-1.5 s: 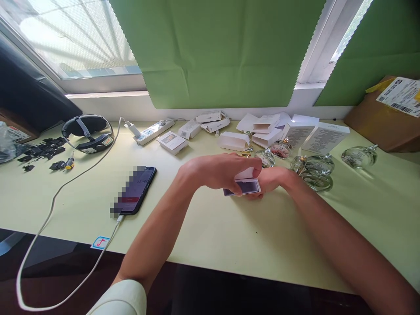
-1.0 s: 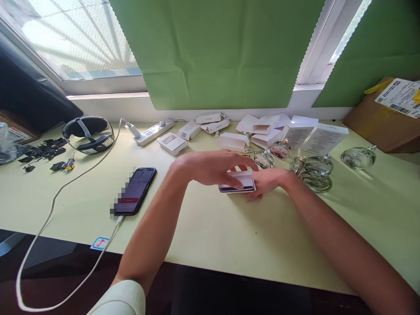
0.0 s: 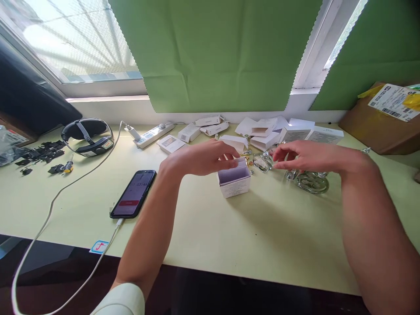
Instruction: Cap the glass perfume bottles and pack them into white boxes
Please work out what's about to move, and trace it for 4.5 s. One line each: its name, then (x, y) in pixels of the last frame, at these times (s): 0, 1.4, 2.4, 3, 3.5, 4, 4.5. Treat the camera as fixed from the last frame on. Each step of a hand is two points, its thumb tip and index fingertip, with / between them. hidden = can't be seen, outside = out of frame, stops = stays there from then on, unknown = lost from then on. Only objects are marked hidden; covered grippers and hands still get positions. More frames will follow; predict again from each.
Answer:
white perfume box with printed text: (234, 180) (202, 144) stops
round clear glass perfume bottle: (263, 162) (263, 162) (250, 171) (244, 177) stops
small spray nozzle: hidden (252, 173) hidden hidden hidden (254, 171) (252, 159)
left hand: (236, 165)/(239, 164) (195, 134)/(193, 136) (201, 140)/(195, 131) (202, 140)/(196, 130) (199, 131)/(194, 121) (230, 162)/(235, 159) (231, 174)/(234, 165)
right hand: (275, 168)/(274, 164) (263, 163)/(268, 159) (252, 170)/(254, 163) (252, 184)/(245, 169) (257, 173)/(248, 171) (258, 177)/(257, 177) (258, 163)/(254, 162)

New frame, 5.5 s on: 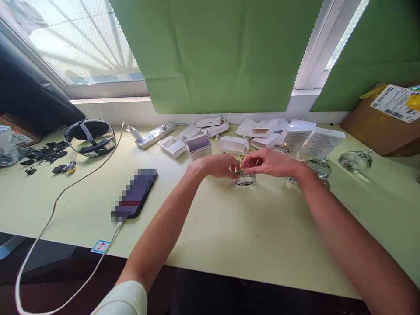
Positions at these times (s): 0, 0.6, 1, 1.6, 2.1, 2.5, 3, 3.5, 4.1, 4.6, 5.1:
left hand: (240, 179)/(238, 174) (251, 163)/(238, 173) (254, 165)/(236, 173) (253, 165)/(235, 173) (253, 165)/(234, 172) (253, 166)/(235, 172) (254, 166)/(236, 174) (225, 163)/(229, 161) (238, 181)/(244, 182) (245, 191)/(249, 195) (226, 159)/(231, 158)
right hand: (245, 174)/(242, 170) (249, 183)/(246, 174) (249, 183)/(246, 174) (249, 183)/(246, 174) (248, 183)/(247, 175) (248, 183)/(250, 175) (248, 183)/(252, 175) stops

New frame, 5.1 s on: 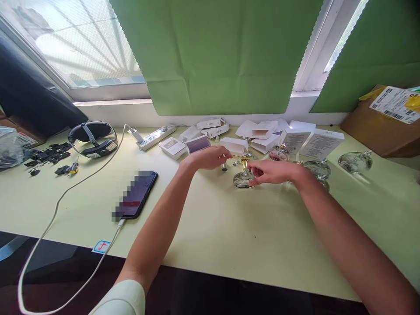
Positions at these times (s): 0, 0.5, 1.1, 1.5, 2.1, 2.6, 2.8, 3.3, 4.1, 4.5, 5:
silver bottle cap: (224, 166) (226, 166) (232, 158) (243, 162) (245, 170) hidden hidden hidden hidden (237, 173) (237, 170)
left hand: (225, 160)/(231, 160) (225, 170)/(231, 169) (239, 165)/(241, 163) (249, 169)/(254, 168) (252, 162)/(254, 165) (266, 156)/(268, 151) (267, 163)/(265, 158) (267, 164)/(265, 162) (265, 158)/(262, 171) (253, 143)/(254, 160) (253, 153)/(252, 173)
right hand: (250, 186)/(254, 178) (250, 186)/(253, 177) (249, 186)/(253, 178) (249, 185)/(254, 179) (249, 185)/(254, 178) (250, 189)/(252, 180) (253, 185)/(258, 180) (247, 186)/(251, 184) (247, 187)/(249, 184) (245, 189)/(244, 185) (245, 189)/(242, 185)

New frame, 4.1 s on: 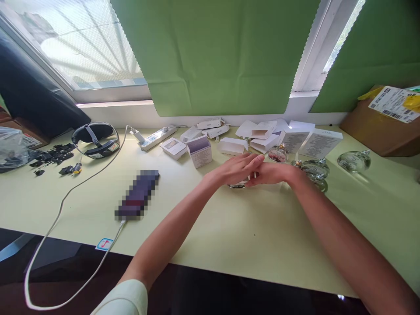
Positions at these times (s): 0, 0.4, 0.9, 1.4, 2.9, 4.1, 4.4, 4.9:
white perfume box with printed text: (200, 152) (200, 152) (200, 152) (200, 152) (203, 169) (207, 161) (207, 166) (208, 168)
round clear glass perfume bottle: (237, 184) (235, 180) (235, 182) (235, 180) (261, 174) (254, 176) (251, 177) (250, 177)
silver bottle cap: hidden (236, 172) (236, 170) (236, 167) (259, 161) (255, 166) stops
left hand: (264, 157)/(261, 170) (252, 142)/(253, 159) (252, 152)/(251, 172) (243, 142)/(239, 147) (196, 157)/(201, 158) (199, 152)/(201, 150) (199, 157)/(199, 155) (207, 169)/(204, 158)
right hand: (247, 186)/(248, 183) (244, 187)/(243, 184) (244, 187)/(242, 184) (238, 186)/(238, 178) (262, 174)/(261, 167) (257, 180)/(258, 176) (261, 181)/(255, 168) (287, 150)/(283, 148)

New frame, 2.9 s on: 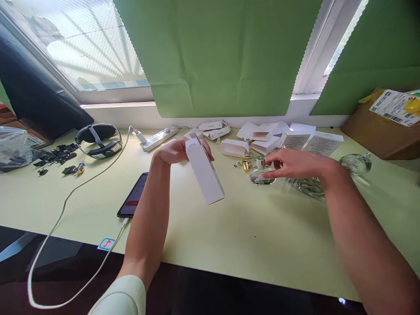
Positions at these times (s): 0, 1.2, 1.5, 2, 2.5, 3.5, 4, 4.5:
white perfume box with printed text: (205, 171) (208, 162) (208, 167) (209, 169) (203, 164) (208, 161) stops
round clear glass perfume bottle: (262, 176) (255, 177) (251, 179) stops
silver bottle cap: (260, 163) (255, 168) stops
left hand: (197, 159)/(202, 160) (201, 154)/(202, 152) (201, 158)/(201, 156) (208, 170)/(205, 160) (202, 156)/(202, 153) (225, 154)/(228, 146) (201, 142)/(196, 134) (199, 141)/(186, 129)
right hand: (263, 176)/(262, 169) (258, 182)/(259, 178) (262, 183)/(256, 170) (287, 153)/(283, 151) (331, 130)/(337, 119) unknown

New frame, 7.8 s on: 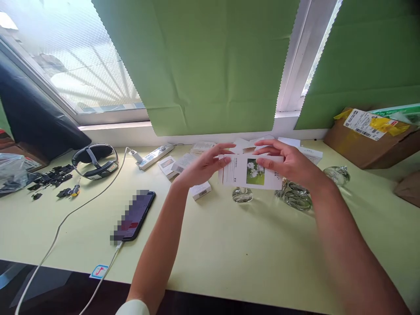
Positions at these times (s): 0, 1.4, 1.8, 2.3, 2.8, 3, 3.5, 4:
white carton with flower picture: (251, 171) (251, 171) (251, 173) (251, 174) (248, 186) (250, 173) (251, 167) (259, 155)
left hand: (228, 160)/(236, 147) (228, 185)/(239, 160) (228, 188)/(240, 160) (228, 186)/(238, 162) (228, 200)/(247, 166) (229, 187)/(243, 158) (232, 192)/(241, 152) (231, 181)/(236, 153)
right hand: (259, 160)/(256, 146) (260, 152)/(254, 143) (259, 151)/(253, 144) (257, 152)/(251, 146) (251, 159)/(243, 153) (255, 152)/(249, 147) (259, 147)/(255, 144) (266, 141)/(264, 140)

